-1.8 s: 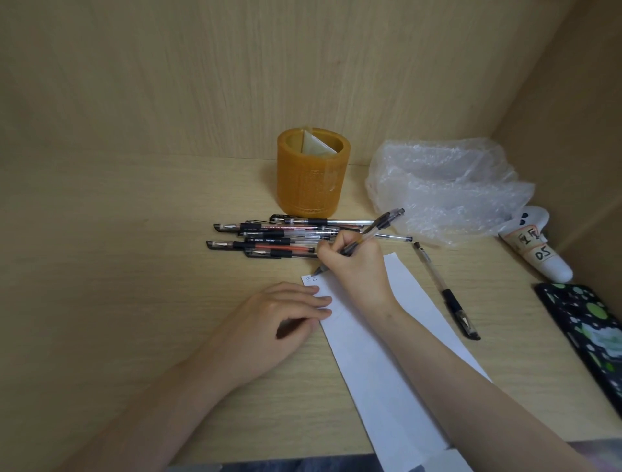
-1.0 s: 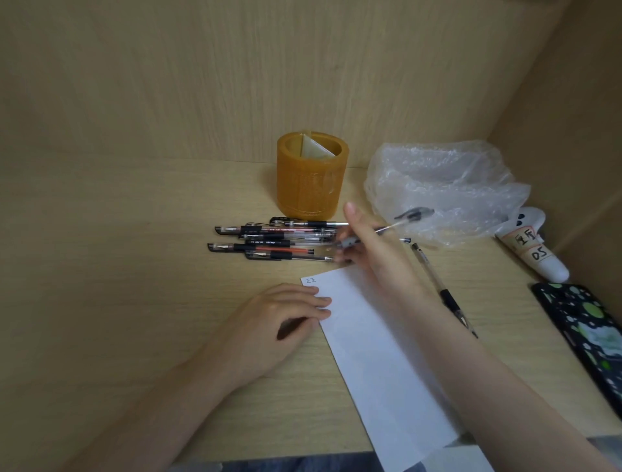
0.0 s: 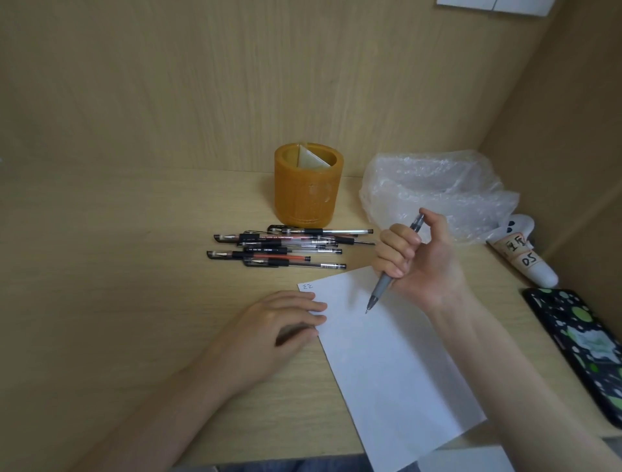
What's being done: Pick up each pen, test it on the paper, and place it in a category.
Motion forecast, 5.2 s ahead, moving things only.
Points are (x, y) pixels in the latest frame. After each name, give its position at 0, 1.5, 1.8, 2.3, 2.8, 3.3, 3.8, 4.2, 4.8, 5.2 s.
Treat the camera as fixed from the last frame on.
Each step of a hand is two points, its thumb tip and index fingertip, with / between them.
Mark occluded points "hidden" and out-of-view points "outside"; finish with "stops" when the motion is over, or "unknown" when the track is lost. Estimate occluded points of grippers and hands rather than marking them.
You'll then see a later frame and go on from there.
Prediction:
gray retractable pen: (397, 261) (415, 293) stops
black gel pen with dark refill: (294, 264) (292, 263) (318, 233) (326, 245) (366, 234) (349, 244) stops
left hand: (320, 330)/(332, 318) (317, 322)/(328, 314) (307, 283)/(304, 259) (308, 258)/(318, 255) (326, 273)/(318, 256) (328, 313)/(328, 284) stops
right hand: (417, 205)/(417, 243) (324, 260)/(324, 257) (360, 232)/(361, 234) (342, 216)/(343, 230) (360, 214)/(339, 220) (317, 230)/(317, 252) (322, 250)/(325, 267) (320, 249)/(325, 268) (320, 252)/(327, 269) (322, 251)/(332, 266)

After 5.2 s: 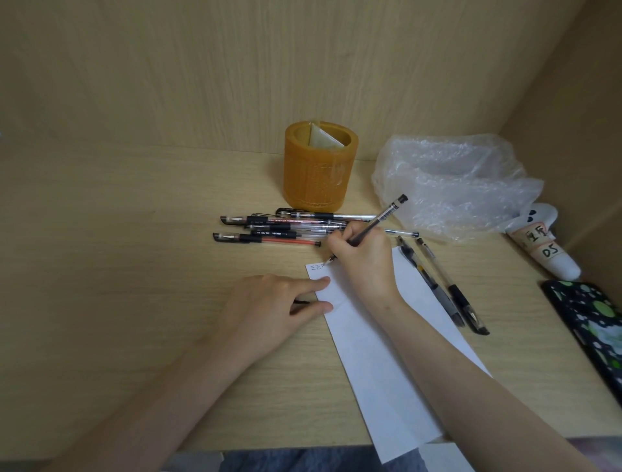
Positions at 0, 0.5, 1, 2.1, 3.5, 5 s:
black gel pen with dark refill: (365, 231) (365, 231) (365, 230) (391, 236) (429, 229) (444, 283)
gel pen with red refill and black grip: (266, 239) (266, 239) (266, 239) (266, 239) (268, 240) (365, 247)
left hand: (337, 301)/(336, 274) (337, 301)/(336, 274) (337, 301)/(336, 273) (304, 276)/(313, 227) (310, 256)/(312, 248) (345, 259)/(359, 263)
right hand: (334, 236)/(344, 252) (330, 238)/(339, 254) (332, 238)/(339, 254) (359, 213)/(372, 233) (412, 211)/(410, 243) (346, 233)/(356, 262)

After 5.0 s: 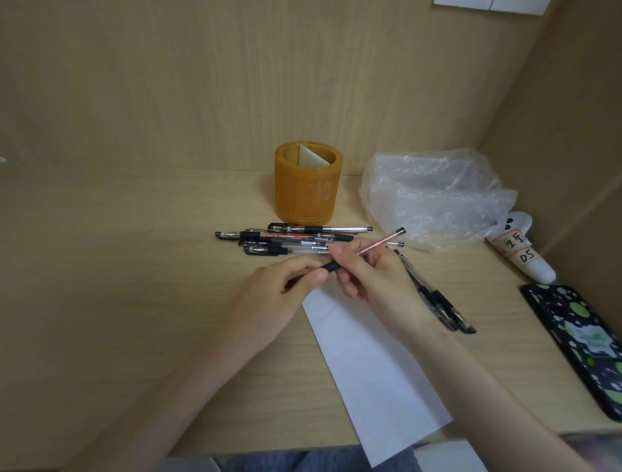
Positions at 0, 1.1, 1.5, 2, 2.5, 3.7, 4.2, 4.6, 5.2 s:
gel pen with red refill and black grip: (348, 257) (355, 241) (353, 242) (353, 242) (353, 242) (351, 242) (377, 233) (365, 249) (345, 262)
left hand: (330, 269)/(343, 273) (333, 312)/(329, 278) (332, 312)/(326, 279) (331, 312)/(325, 279) (332, 311)/(326, 280) (333, 312)/(327, 279) (324, 303)/(318, 273) (306, 286)/(298, 225) (310, 288)/(321, 262)
right hand: (330, 245)/(339, 272) (326, 246)/(334, 264) (323, 248)/(332, 265) (324, 248)/(329, 265) (324, 251)/(330, 266) (324, 251)/(336, 264) (351, 210)/(339, 234) (337, 232)/(355, 250) (317, 254)/(336, 275)

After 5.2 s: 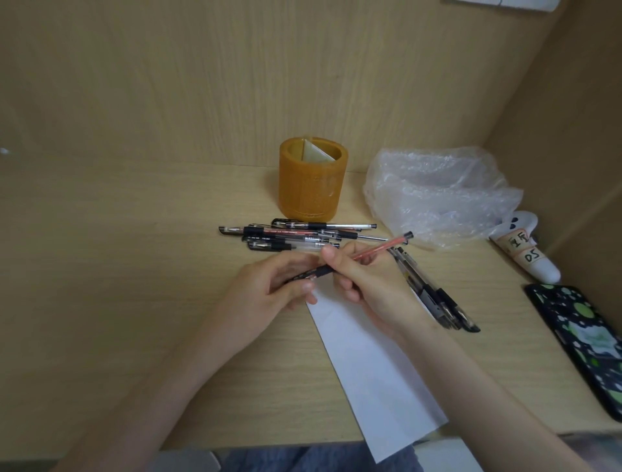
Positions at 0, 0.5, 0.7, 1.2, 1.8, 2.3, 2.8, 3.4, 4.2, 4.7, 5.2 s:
gel pen with red refill and black grip: (352, 258) (350, 251) (377, 244) (407, 280) (428, 286) stops
clear gel pen with white label: (294, 246) (294, 246) (294, 246) (298, 248) (297, 255) (348, 243) (356, 242) (373, 237) (363, 237) stops
left hand: (315, 283)/(325, 258) (321, 274)/(321, 293) (336, 272)/(337, 282) (274, 245)/(281, 227) (277, 258)/(278, 246) (320, 251)/(325, 247) (330, 252)/(343, 260) (335, 307)/(334, 277) (331, 306)/(329, 281) stops
right hand: (322, 249)/(341, 271) (334, 247)/(332, 271) (365, 235)/(363, 260) (395, 277)/(410, 266) (360, 271)/(366, 279) (334, 231)/(333, 247) (340, 236)/(335, 259) (342, 222)/(346, 236) (333, 239)/(342, 260) stops

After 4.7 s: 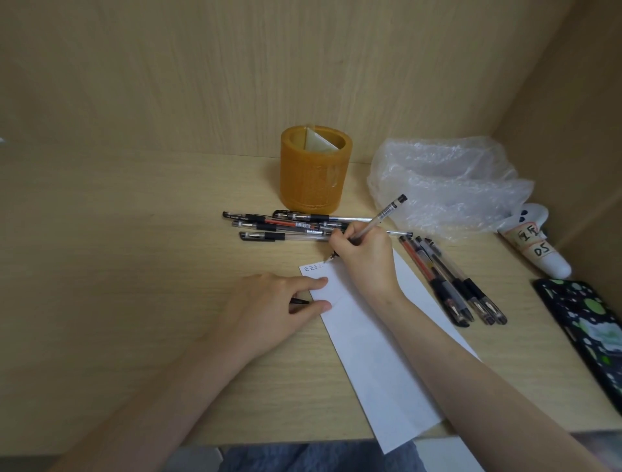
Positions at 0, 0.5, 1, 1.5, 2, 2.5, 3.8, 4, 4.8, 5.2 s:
clear gel pen with white label: (365, 229) (368, 229) (367, 229) (368, 229) (367, 229) (390, 225) (391, 241) (379, 251) (394, 225) (459, 156)
left hand: (335, 299)/(332, 274) (335, 300)/(332, 275) (335, 300)/(332, 274) (335, 300)/(332, 275) (335, 299)/(332, 274) (335, 299)/(333, 272) (331, 279)/(318, 208) (335, 285)/(329, 216) (363, 258)/(371, 259) (322, 250)/(337, 237)
right hand: (336, 231)/(343, 251) (335, 230)/(346, 253) (337, 230)/(344, 250) (337, 233)/(347, 253) (335, 234)/(347, 254) (353, 215)/(365, 236) (362, 228)/(388, 248) (350, 236)/(377, 258) (382, 210)/(369, 230) (452, 153)/(431, 158)

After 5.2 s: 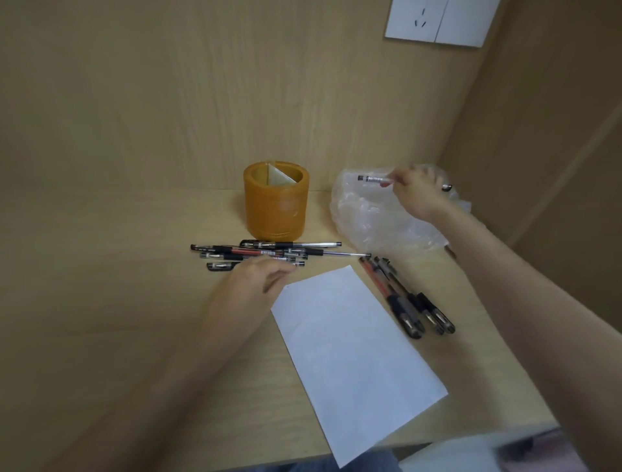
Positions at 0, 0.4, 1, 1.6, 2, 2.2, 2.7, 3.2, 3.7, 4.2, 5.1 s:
frosted clear gel pen with black grip: (255, 265) (260, 264) (270, 249) (291, 258) (292, 262) (293, 263) (338, 240) (335, 246) (331, 250) stops
left hand: (285, 275)/(298, 263) (254, 267)/(267, 255) (262, 253)/(271, 248) (280, 263)/(289, 274) (286, 268)/(290, 283) (283, 269)/(289, 284) (256, 273)/(272, 251) (268, 315)/(305, 314) stops
right hand: (399, 181)/(383, 185) (383, 196)/(358, 191) (291, 243)/(311, 212) (294, 247)/(294, 248) (300, 248)/(300, 250) (303, 247)/(303, 250) (342, 227)/(349, 238) (301, 232)/(317, 251) (296, 254)/(306, 277) (298, 257)/(304, 280) (300, 262)/(304, 281)

